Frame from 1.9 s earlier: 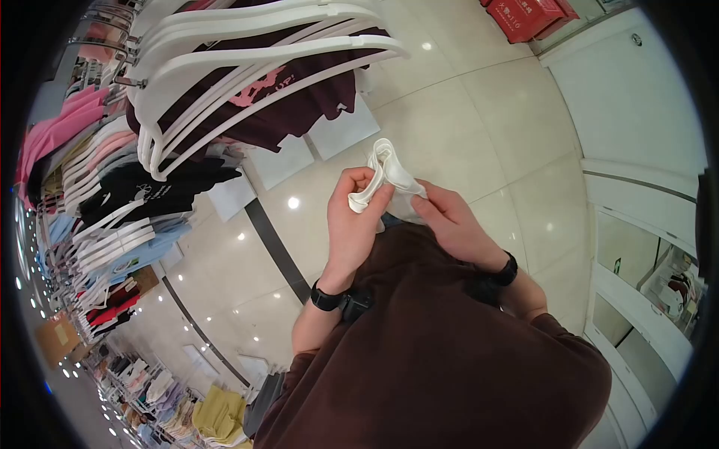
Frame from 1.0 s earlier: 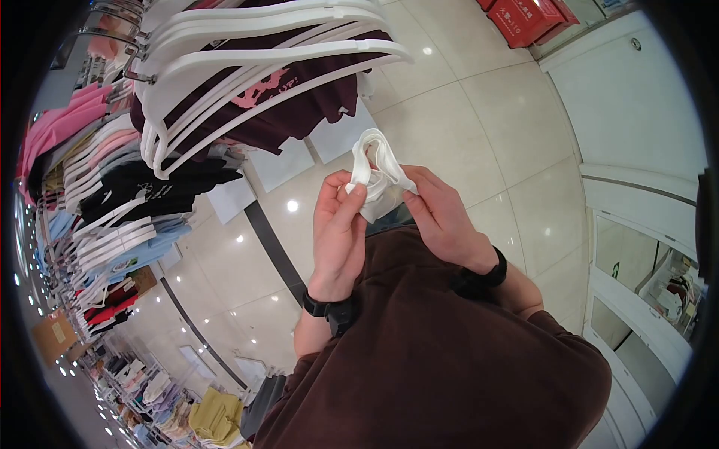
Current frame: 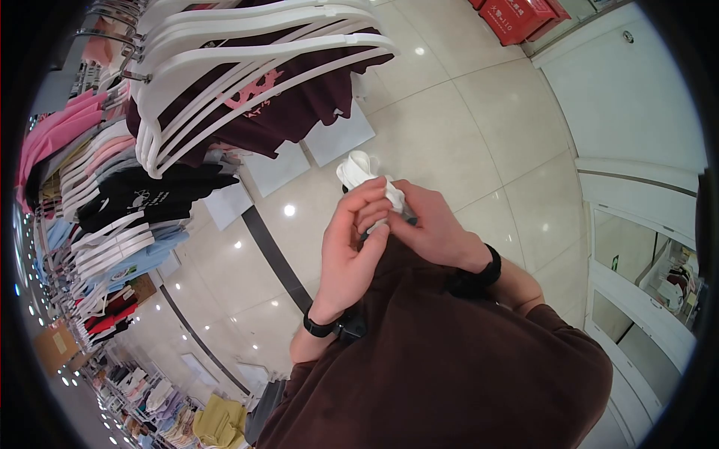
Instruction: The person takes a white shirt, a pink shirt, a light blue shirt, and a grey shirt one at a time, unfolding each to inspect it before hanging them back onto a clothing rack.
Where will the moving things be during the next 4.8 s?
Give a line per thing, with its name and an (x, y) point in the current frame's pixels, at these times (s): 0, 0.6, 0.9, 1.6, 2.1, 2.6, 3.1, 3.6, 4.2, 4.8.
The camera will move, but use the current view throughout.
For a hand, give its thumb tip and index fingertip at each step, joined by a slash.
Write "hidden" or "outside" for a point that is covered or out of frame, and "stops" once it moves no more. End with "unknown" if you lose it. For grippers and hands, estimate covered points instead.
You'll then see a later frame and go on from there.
white shirt: (365, 180) (391, 200) (394, 201) (403, 204) (409, 182) (468, 163) hidden (66, 80) (79, 62) (83, 48)
left hand: (379, 224)/(371, 187) (367, 221)/(360, 206) (373, 213)/(371, 190) (391, 226)/(395, 200) (379, 192)/(380, 178) (356, 245)/(343, 149) (139, 172)/(130, 156) (126, 162)/(118, 147) (133, 134)/(130, 121) (121, 120)/(119, 106)
right hand: (395, 213)/(381, 184) (438, 194)/(408, 181) (438, 190)/(413, 180) (440, 179)/(425, 171) (400, 214)/(390, 190) (418, 192)/(409, 165) unknown

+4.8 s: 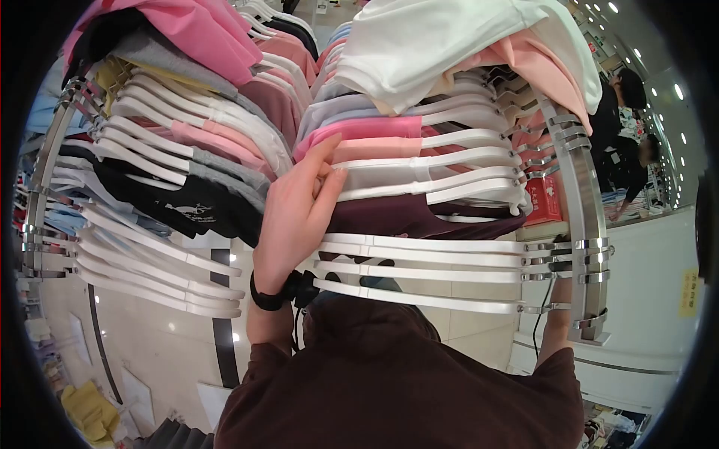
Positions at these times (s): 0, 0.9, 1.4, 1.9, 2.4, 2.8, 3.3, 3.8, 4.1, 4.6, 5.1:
pink shirt: (371, 128) (371, 128) (405, 132) (472, 219) (506, 274) (494, 307) (452, 298) (432, 306) (409, 312) (385, 330) (389, 334)
white hanger: (472, 113) (487, 129) (487, 132) (502, 220) (505, 276) (504, 305) (495, 308) (482, 320) (472, 334) (444, 337) (455, 342)
maroon printed shirt on hanger: (393, 216) (393, 216) (393, 216) (393, 216) (417, 213) (403, 194) (385, 230) stops
bunch of grey and peach shirts on hangers: (410, 163) (430, 169) (428, 160) (430, 167) (425, 151) (418, 126) (409, 136) hidden hidden hidden hidden
left hand: (338, 173)/(336, 144) (385, 178)/(400, 151) (380, 169)/(391, 143) (393, 199)/(400, 155) (377, 163)/(385, 127) (375, 147)/(374, 104) (347, 384)/(376, 368) (401, 293)/(403, 282) (400, 303)/(405, 299) (379, 323)/(386, 324) (386, 344)/(392, 334)
right hand: (548, 141)/(540, 131) (517, 170)/(516, 161) (526, 174)/(534, 182) (563, 231)/(559, 238) (560, 291)/(559, 291) (524, 304)/(526, 301) (501, 317)/(502, 314) (491, 326)/(492, 324) (479, 335)/(476, 334) (463, 333)/(452, 340) (475, 337)/(467, 344)

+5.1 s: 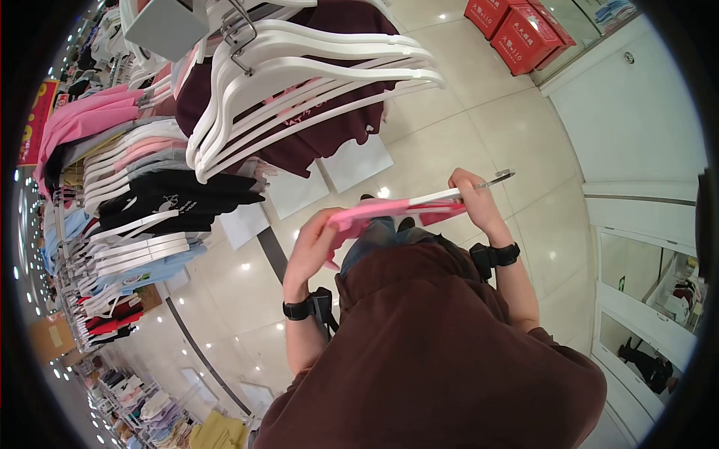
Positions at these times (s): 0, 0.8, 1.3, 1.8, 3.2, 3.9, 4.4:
pink shirt: (365, 217) (394, 200) (387, 205) (398, 202) (381, 201) (391, 227) (415, 196)
white hanger: (440, 195) (445, 200) (459, 191) (494, 150) (278, 105) stops
left hand: (332, 223)/(339, 211) (406, 208)/(407, 204) (351, 198)/(355, 197) (375, 198)/(381, 202) (366, 238)/(370, 242) (347, 244)/(334, 239) (400, 206)/(400, 213)
right hand: (457, 178)/(455, 192) (452, 183)/(460, 196) (494, 172)/(487, 186) (522, 125)/(509, 147) (392, 224)/(394, 206) (449, 233)/(447, 216) (447, 194)/(432, 207)

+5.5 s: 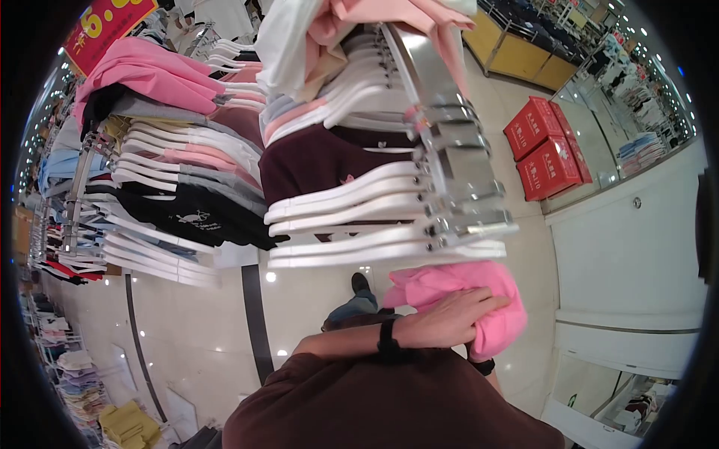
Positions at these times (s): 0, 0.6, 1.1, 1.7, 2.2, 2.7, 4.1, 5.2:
pink shirt: (477, 294) (581, 30) (271, 22) (259, 30) stops
maroon printed shirt on hanger: (331, 166) (331, 166) (331, 166) (328, 168) (319, 190) (295, 193) (296, 185) (296, 185)
bunch of grey and peach shirts on hangers: (315, 114) (315, 114) (315, 114) (315, 114) (315, 114) (315, 114) (323, 134) (322, 110)
left hand: (483, 328)/(504, 301) (316, 254)/(317, 241) (254, 213)/(258, 202) (269, 171)/(272, 154) (271, 204)/(284, 189) (278, 224)/(292, 205) (285, 160)/(285, 140) (292, 145)/(301, 113)

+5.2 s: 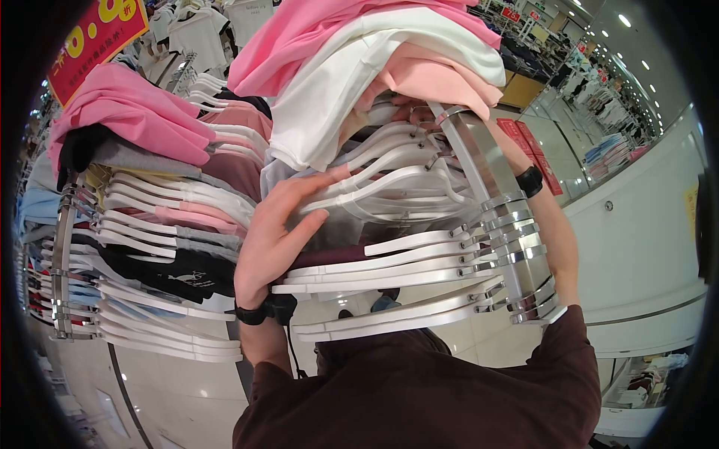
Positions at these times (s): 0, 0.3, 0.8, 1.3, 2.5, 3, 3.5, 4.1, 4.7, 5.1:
light blue shirt: hidden hidden hidden hidden (492, 319) (469, 342) (463, 328) (455, 310) (461, 319) (463, 339)
white hanger: hidden hidden hidden hidden hidden hidden hidden hidden (490, 312) (511, 334)
bunch of grey and peach shirts on hangers: (359, 182) (354, 185) (356, 188) (359, 195) (359, 198) (382, 220) (396, 230) (353, 180) (445, 185) (445, 185)
left hand: (323, 217)/(329, 180) (313, 216)/(318, 183) (317, 214)/(319, 186) (323, 222)/(325, 194) (311, 238)/(298, 201) (327, 274)/(322, 246) (335, 286)/(337, 236) (299, 192)/(290, 170) (381, 340)/(378, 330) (446, 353)/(441, 347)
right hand: (443, 138)/(423, 103) (446, 98)/(430, 61) (463, 82)/(457, 52) (486, 71)/(472, 53) (557, 279)/(556, 275) (539, 284)/(533, 285) (525, 289)/(520, 289) (514, 304)/(509, 301) (517, 307)/(513, 311) (550, 319)/(542, 311)

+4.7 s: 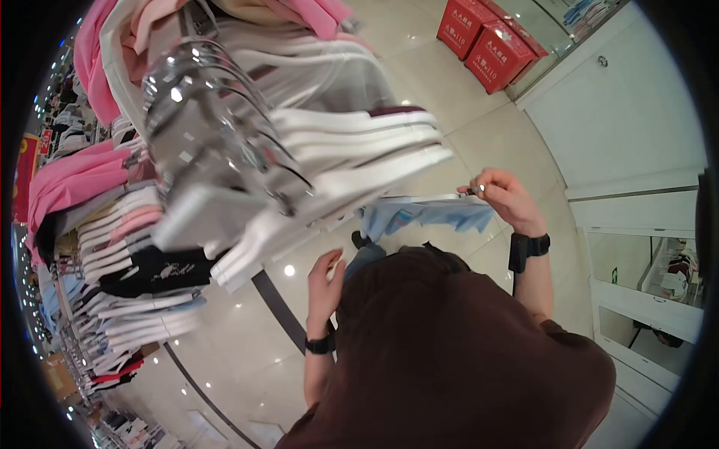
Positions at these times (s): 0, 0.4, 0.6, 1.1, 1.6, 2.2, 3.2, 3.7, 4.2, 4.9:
light blue shirt: (425, 216) (459, 241) (457, 259) (441, 273) (438, 251) (408, 265) (385, 280) (395, 282) (404, 284) (431, 291)
white hanger: (455, 199) (496, 224) (484, 227) (474, 241) (489, 223) (472, 218) (277, 225) (292, 204) stops
left hand: (343, 262)/(339, 250) (418, 260)/(411, 254) (425, 272)/(416, 273) (401, 279)/(401, 279) (385, 271)/(387, 269) (404, 276)/(404, 273) (379, 290)/(379, 287) (389, 304)/(395, 298) (359, 322)/(354, 312) (374, 304)/(375, 290)
right hand: (486, 185)/(484, 192) (543, 196)/(529, 185) (505, 216)/(490, 217) (484, 223)/(486, 237) (513, 209)/(506, 223) (494, 219)/(483, 212) (308, 227)/(274, 201) (421, 306)/(408, 287) (464, 253)/(462, 249) (451, 284)/(446, 273)

